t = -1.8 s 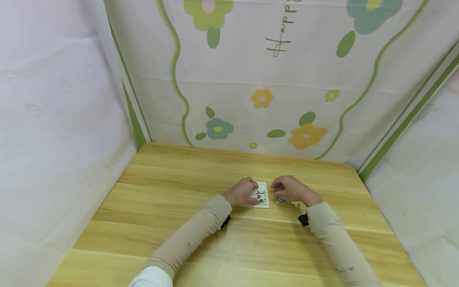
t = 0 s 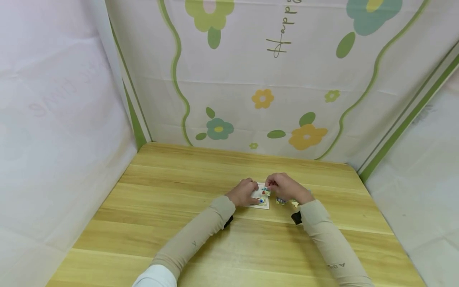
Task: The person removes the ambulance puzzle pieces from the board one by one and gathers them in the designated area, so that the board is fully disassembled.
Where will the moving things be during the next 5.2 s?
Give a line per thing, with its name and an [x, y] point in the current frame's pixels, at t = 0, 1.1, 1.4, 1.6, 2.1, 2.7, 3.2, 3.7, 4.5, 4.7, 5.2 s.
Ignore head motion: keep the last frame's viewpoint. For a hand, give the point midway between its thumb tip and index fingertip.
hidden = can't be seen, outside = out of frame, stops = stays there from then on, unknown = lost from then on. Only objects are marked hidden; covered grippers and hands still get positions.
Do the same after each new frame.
ambulance puzzle piece with teal window and red mark: [266, 192] [311, 202] stops
yellow puzzle piece with purple-blue patch: hidden hidden hidden hidden hidden [246, 199] [246, 199] [246, 199] [246, 199] [246, 198] [260, 199]
left hand: [259, 198] [259, 198] [259, 198] [259, 198] [259, 197] [246, 199] stops
right hand: [269, 190] [316, 201] [312, 202] [311, 202] [301, 195] [265, 196] [249, 198] [248, 200] [246, 197] [247, 195] [262, 196]

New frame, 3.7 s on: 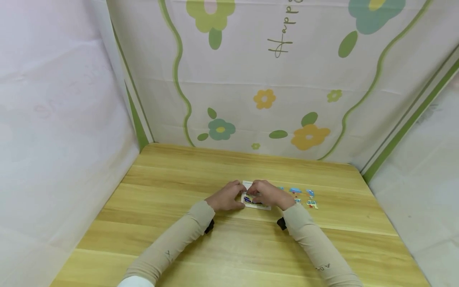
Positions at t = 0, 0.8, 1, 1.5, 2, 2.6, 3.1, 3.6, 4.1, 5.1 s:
yellow puzzle piece with purple-blue patch: [247, 199] [247, 199] [248, 199] [262, 199] [286, 211] stops
right hand: [250, 200] [248, 197] [249, 196] [264, 197] [288, 207] [287, 209] [286, 207] [269, 203] [259, 204] [260, 200]

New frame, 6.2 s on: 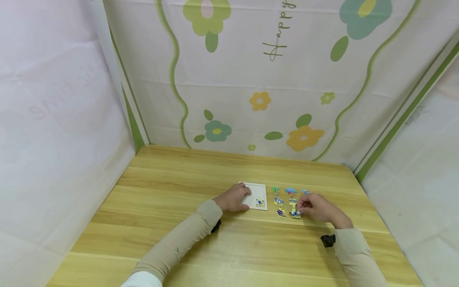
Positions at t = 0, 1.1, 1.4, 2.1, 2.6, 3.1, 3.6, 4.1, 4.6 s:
yellow corner puzzle piece with blue wheel: [260, 203] [260, 203] [260, 203] [260, 203] [260, 202] [261, 202] [279, 208] [309, 212] [312, 215]
right hand: [300, 212] [285, 203] [271, 199] [260, 203] [261, 200] [262, 200] [281, 205] [312, 210] [313, 212]

